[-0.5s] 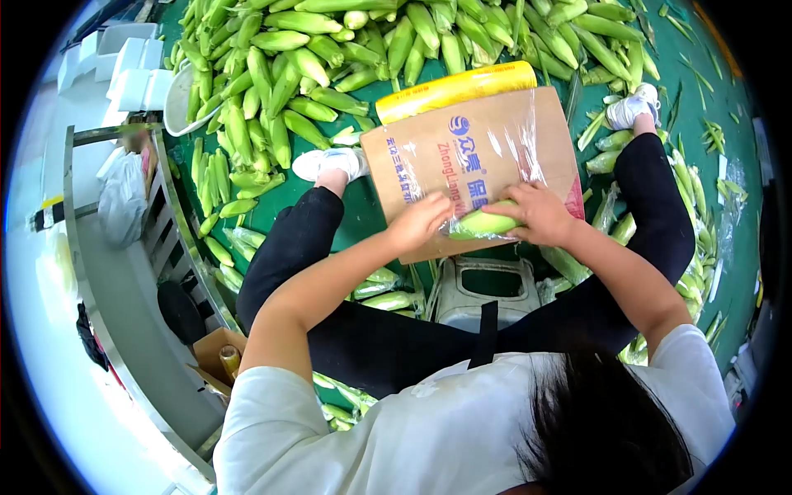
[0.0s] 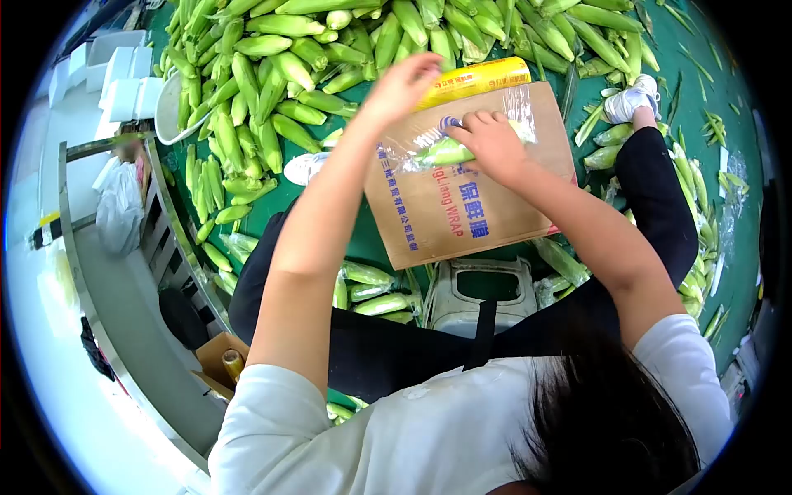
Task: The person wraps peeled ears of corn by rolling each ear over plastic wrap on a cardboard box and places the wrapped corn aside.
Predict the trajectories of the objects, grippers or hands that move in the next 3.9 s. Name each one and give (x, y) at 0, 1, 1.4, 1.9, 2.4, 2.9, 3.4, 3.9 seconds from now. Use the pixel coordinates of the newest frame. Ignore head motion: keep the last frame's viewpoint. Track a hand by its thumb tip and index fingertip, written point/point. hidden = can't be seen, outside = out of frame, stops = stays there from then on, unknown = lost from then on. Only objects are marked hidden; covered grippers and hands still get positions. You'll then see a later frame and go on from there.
green ear of corn: (448, 151) (508, 358) (635, 383) (563, 372) hidden hidden hidden hidden
green ear of corn: hidden hidden hidden hidden hidden hidden (283, 68) (395, 98)
clear plastic wrap sheet: (476, 124) (470, 148) (480, 173) (480, 173) (473, 154) (467, 166) (486, 169) (493, 165)
left hand: (443, 80)/(441, 64) (508, 214)/(531, 197) (524, 273)/(543, 267) (530, 328)/(568, 315) (499, 192)/(499, 159) (487, 217)/(490, 187) (301, 63)/(276, 82) (427, 130)/(409, 114)
right hand: (462, 166)/(451, 135) (520, 385)/(506, 353) (639, 400)/(621, 374) (567, 393)/(558, 342) (684, 312)/(704, 298) (560, 193)/(565, 202) (581, 218)/(581, 223) (589, 208)/(585, 208)

